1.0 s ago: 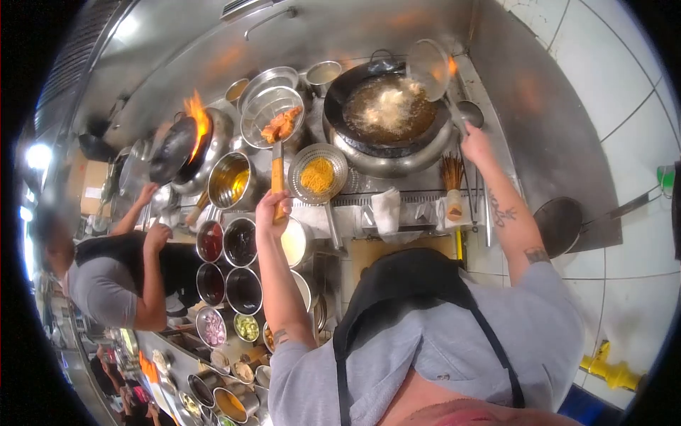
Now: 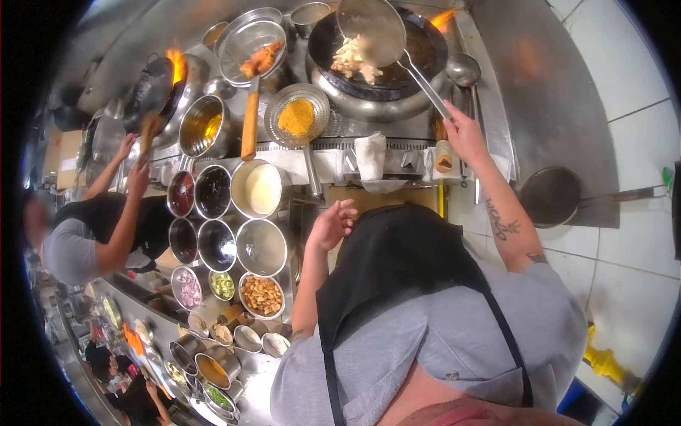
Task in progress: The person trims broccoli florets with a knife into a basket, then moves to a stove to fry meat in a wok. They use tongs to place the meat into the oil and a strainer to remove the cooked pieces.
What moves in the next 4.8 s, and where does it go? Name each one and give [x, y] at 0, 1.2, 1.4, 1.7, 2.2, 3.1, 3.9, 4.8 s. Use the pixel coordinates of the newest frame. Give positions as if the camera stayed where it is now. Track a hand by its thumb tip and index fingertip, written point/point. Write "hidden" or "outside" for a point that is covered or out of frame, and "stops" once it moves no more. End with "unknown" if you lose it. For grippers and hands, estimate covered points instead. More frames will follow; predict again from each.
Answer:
wooden-handled mesh strainer: [254, 66] [254, 66] [254, 66] [254, 66] [254, 66] [254, 66] [253, 62] [279, 47]
metal-handled wire skimmer: [383, 38] [386, 38] [379, 38] [373, 27] [377, 32] [383, 40] [367, 61] hidden
batch of pale meat pieces: [354, 61] [358, 52] [352, 55] [359, 56] [370, 58] [370, 58] [370, 58] hidden
left hand: [336, 202]/[351, 202] [339, 276]/[335, 274] [334, 263]/[335, 269] [330, 248]/[333, 253] [347, 272]/[341, 269] [343, 235]/[345, 238] [341, 297]/[346, 299] [380, 338]/[386, 338]
right hand: [447, 122]/[446, 102] [434, 92]/[429, 78] [432, 102]/[428, 90] [440, 99]/[440, 90] [497, 63]/[494, 59] [438, 96]/[439, 89] [250, 104]/[253, 111] [318, 84]/[319, 88]

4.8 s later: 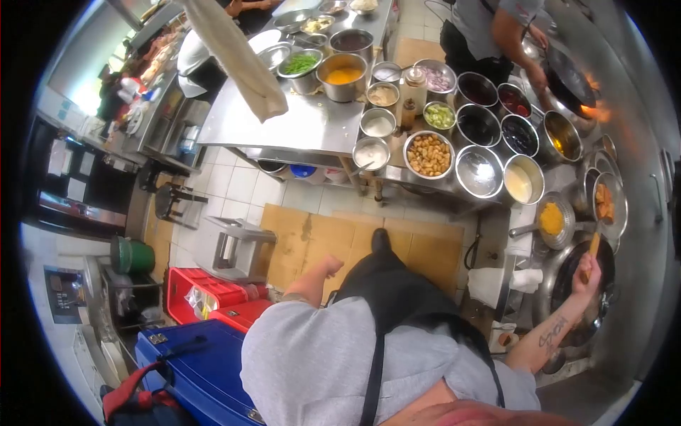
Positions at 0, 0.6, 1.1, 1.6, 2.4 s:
wooden-handled mesh strainer: [605, 218] [510, 194] [273, 133] [261, 43] [325, 145]
batch of orange-brown fried pieces: [604, 202] [474, 159] [214, 126] [215, 63] [229, 71]
left hand: [343, 262]/[339, 268] [297, 222]/[296, 228] [255, 266]/[258, 268] [249, 265]/[253, 268] [271, 246]/[272, 249]
right hand: [592, 255]/[590, 255] [448, 334]/[459, 314] [240, 206]/[252, 196] [245, 94]/[250, 88] [326, 270]/[340, 241]

